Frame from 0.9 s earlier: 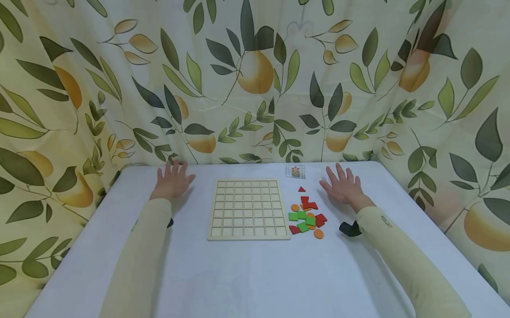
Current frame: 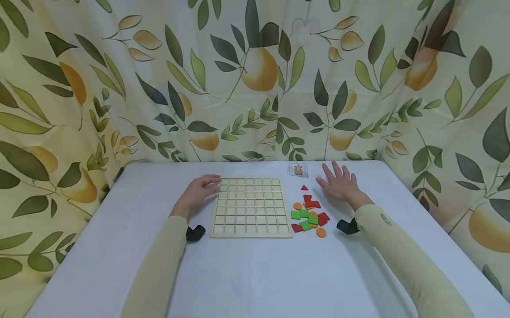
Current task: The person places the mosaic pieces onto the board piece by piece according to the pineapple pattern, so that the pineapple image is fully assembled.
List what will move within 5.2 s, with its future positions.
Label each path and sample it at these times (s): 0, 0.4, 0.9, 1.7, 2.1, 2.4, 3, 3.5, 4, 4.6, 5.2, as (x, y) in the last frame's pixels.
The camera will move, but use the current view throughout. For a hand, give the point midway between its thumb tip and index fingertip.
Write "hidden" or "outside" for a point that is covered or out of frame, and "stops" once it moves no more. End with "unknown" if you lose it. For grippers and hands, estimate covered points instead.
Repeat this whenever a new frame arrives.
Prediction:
red triangle mosaic piece: (304, 188) (304, 188) (304, 188) (304, 188) (303, 188) (303, 188) (302, 188) (303, 173) (287, 169) (275, 171) (263, 173)

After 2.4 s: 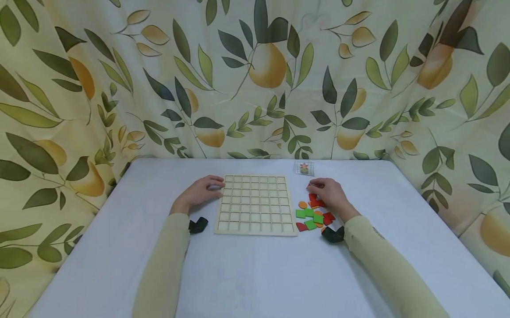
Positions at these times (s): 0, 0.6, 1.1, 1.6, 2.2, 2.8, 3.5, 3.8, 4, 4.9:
red triangle mosaic piece: (308, 187) (308, 187) (309, 172) (293, 168) (281, 169) (269, 171) (260, 176) (259, 179) (258, 179) (255, 185)
right hand: (318, 185) (317, 185) (317, 172) (301, 168) (290, 168) (277, 170) (268, 176) (266, 179) (264, 180) (262, 184)

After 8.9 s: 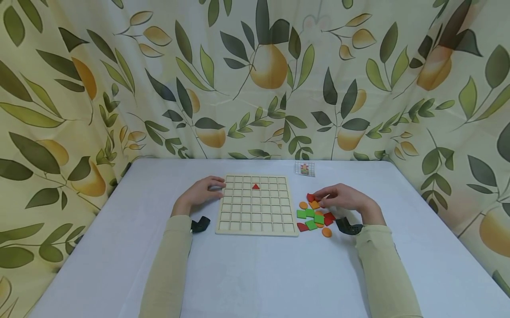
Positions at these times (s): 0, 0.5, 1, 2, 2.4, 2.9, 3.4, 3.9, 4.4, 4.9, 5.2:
orange square mosaic piece: (315, 205) (315, 205) (314, 205) (313, 196) (312, 183) (306, 178) (291, 173) (273, 178) (262, 181) (258, 189) (257, 191)
right hand: (325, 201) (324, 205) (322, 204) (322, 197) (320, 185) (314, 178) (298, 173) (280, 179) (269, 181) (265, 188) (264, 191)

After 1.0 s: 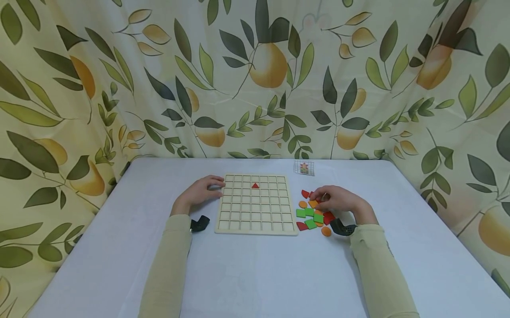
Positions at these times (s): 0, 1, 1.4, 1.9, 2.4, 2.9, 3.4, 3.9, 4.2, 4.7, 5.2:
orange square mosaic piece: (313, 204) (313, 195) (312, 183) (305, 177) (291, 172) (272, 177) (261, 181) (258, 188) (257, 190) stops
right hand: (321, 204) (322, 196) (319, 185) (313, 177) (298, 173) (279, 178) (269, 181) (265, 188) stops

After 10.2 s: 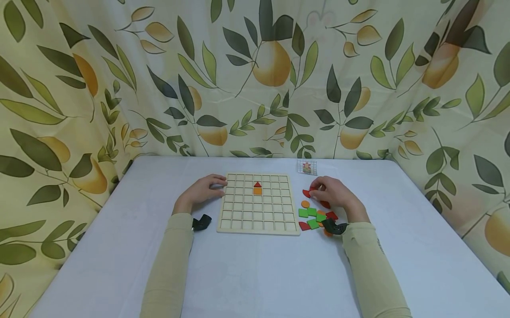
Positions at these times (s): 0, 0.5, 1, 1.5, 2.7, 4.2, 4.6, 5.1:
red quarter-circle mosaic piece: (313, 188) (298, 180) (280, 184) (271, 188) (267, 190) stops
right hand: (319, 192) (304, 184) (286, 187) (277, 191) (274, 191) (289, 183) (309, 182) (318, 191)

